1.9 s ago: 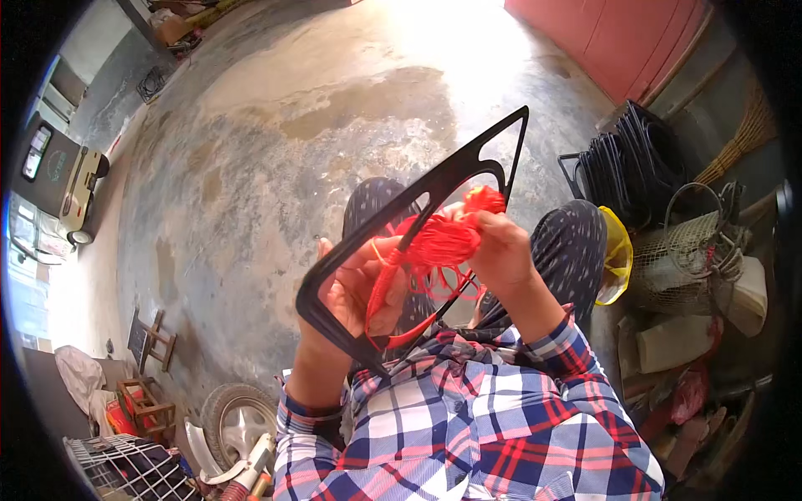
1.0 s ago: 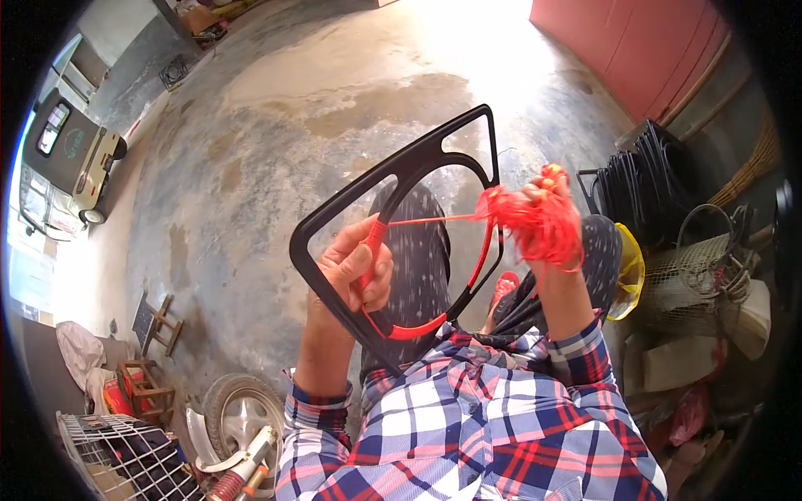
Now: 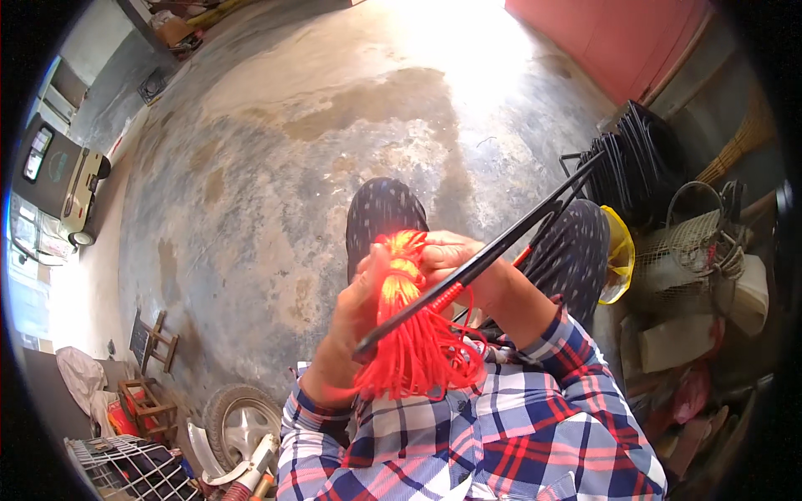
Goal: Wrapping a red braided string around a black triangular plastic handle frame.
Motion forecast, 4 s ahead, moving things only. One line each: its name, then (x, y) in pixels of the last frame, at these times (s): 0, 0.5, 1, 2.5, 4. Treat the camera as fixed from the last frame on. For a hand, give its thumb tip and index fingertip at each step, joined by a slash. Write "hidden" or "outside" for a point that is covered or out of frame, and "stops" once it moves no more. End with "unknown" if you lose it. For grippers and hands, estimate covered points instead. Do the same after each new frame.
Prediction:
black plastic frame with inner ring: (474, 266) (413, 237) (383, 233) (374, 246) (412, 224)
bundle of red braided string: (411, 321) (487, 257) (497, 272) (455, 283) (399, 271)
left hand: (367, 242)/(424, 240) (309, 242)/(404, 231) (338, 261)/(352, 208) (321, 217)/(356, 218) (321, 236)/(378, 212)
right hand: (418, 270)/(393, 269) (515, 204)/(481, 205) (538, 205)/(491, 238) (470, 213)/(438, 239) (393, 260)/(403, 212)

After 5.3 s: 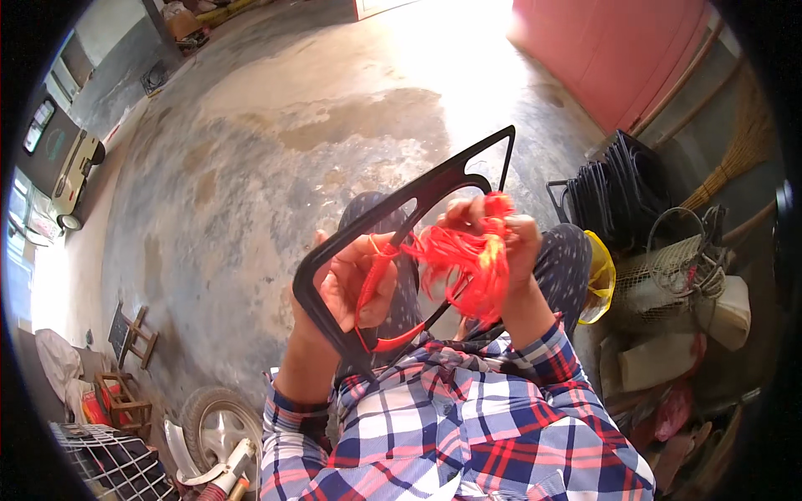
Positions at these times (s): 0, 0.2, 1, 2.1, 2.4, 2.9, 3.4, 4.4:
black plastic frame with inner ring: (403, 248) (398, 248) (373, 237) (426, 241) (469, 263) (394, 242) (370, 242) (373, 241)
bundle of red braided string: (474, 258) (525, 242) (529, 231) (406, 274) (430, 303) (498, 264) (586, 260) (574, 270)
left hand: (308, 233)/(391, 232) (324, 243)/(381, 231) (327, 247)/(344, 217) (369, 250)/(412, 230) (393, 255)/(416, 234) (303, 228)/(379, 220) (301, 236)/(341, 218) (310, 247)/(318, 216)
right hand: (512, 216)/(480, 216) (547, 187)/(522, 202) (547, 193)/(536, 199) (450, 238)/(425, 227) (436, 251)/(376, 256) (521, 212)/(486, 208) (607, 206)/(596, 222) (594, 219)/(577, 237)

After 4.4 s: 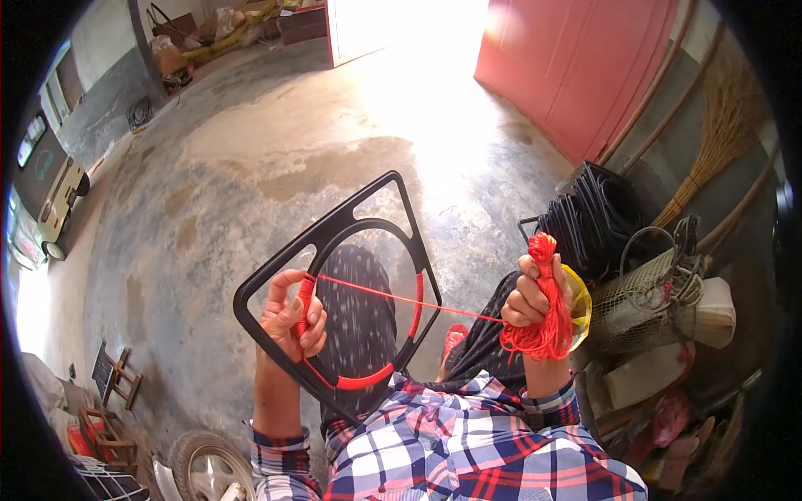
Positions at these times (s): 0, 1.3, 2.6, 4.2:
black plastic frame with inner ring: (348, 293) (407, 289) (427, 296) (329, 298)
bundle of red braided string: (541, 306) (374, 314) (376, 308) (520, 317)
left hand: (290, 300)/(297, 271) (319, 302)/(356, 278) (318, 284)/(393, 279) (275, 281)/(323, 275)
right hand: (558, 255)/(541, 275) (366, 313)/(385, 283) (426, 264)/(404, 257) (539, 269)/(515, 291)

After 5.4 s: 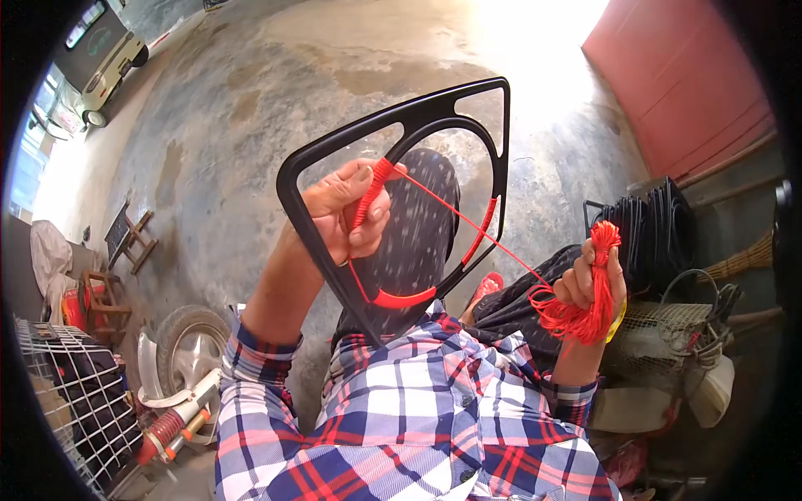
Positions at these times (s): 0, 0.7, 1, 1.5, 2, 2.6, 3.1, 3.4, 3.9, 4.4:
black plastic frame with inner ring: (406, 203) (433, 203) (473, 205) (506, 239) (484, 223) (423, 195) (448, 201) (487, 205) (526, 249) (479, 213)
bundle of red braided string: (589, 291) (544, 257) (471, 250) (474, 274) (508, 239) (604, 307) (512, 254) (470, 222) (478, 276) (530, 259)
left hand: (358, 161)/(403, 168) (374, 171)/(420, 169) (420, 178)/(466, 185) (456, 214)/(498, 226) (363, 161)/(473, 210) (371, 189)/(395, 144) (378, 178)/(436, 172) (439, 204)/(476, 177) (454, 210)/(506, 209) (373, 159)/(468, 188)
right hand: (618, 246)/(596, 259) (568, 236)/(535, 205) (473, 248)/(478, 213) (512, 215)/(482, 202) (539, 221)/(517, 207) (660, 269)/(624, 284) (526, 270)/(498, 206) (474, 217)/(497, 189) (500, 220)/(471, 218) (566, 236)/(535, 227)

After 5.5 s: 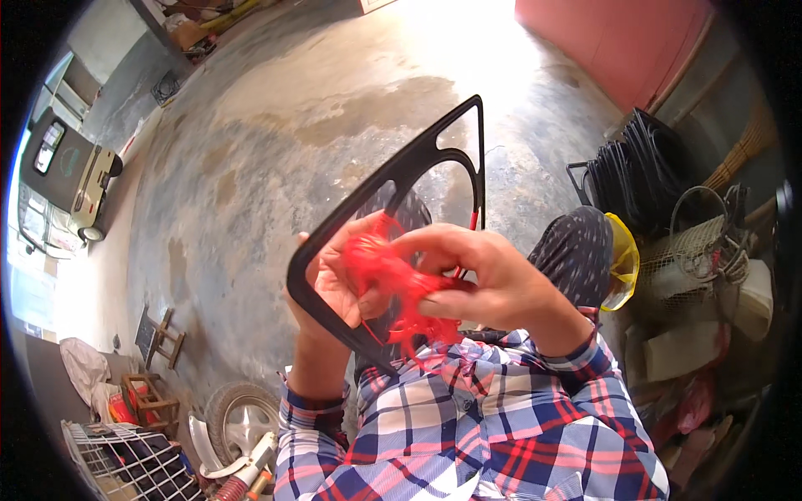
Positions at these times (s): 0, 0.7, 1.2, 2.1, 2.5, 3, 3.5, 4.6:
black plastic frame with inner ring: (396, 233) (435, 229) (434, 237) (416, 233) (383, 233) (379, 236) (382, 235) (441, 240)
bundle of red braided string: (396, 286) (386, 262) (398, 278) (465, 246) (518, 257) (504, 252) (466, 242) (404, 242)
left hand: (293, 237)/(373, 215) (339, 231)/(392, 207) (327, 229)/(385, 209) (309, 227)/(405, 215) (337, 244)/(356, 198) (331, 246)/(348, 208) (320, 237)/(362, 210) (318, 233)/(391, 206)
right hand: (428, 300)/(406, 251) outside (481, 219)/(466, 229) (495, 215)/(480, 224) (551, 216)/(523, 241) (522, 198)/(508, 222) (480, 228)/(451, 196) (468, 208)/(443, 202)

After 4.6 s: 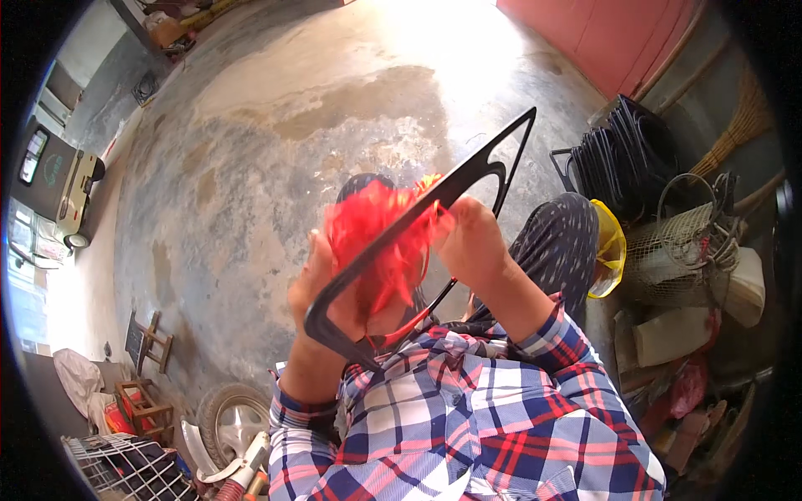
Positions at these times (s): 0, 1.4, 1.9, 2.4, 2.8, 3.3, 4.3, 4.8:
black plastic frame with inner ring: (419, 233) (362, 228) (394, 220) (388, 221) (376, 226) (421, 227) (356, 225) (352, 227)
bundle of red braided string: (381, 235) (432, 240) (372, 242) (340, 243) (347, 267) (372, 277) (454, 268) (414, 256)
left hand: (289, 231)/(366, 199) (297, 229)/(342, 196) (333, 215)/(385, 191) (263, 218)/(315, 194) (269, 229)/(317, 208) (294, 220)/(347, 190) (303, 236)/(322, 185) (280, 232)/(328, 198)
right hand: (446, 198)/(421, 193) (444, 245)/(413, 202) (373, 246)/(378, 217) outside (511, 162)/(500, 193) (347, 195)/(329, 201) (496, 209)/(440, 250) (429, 251)/(390, 205)

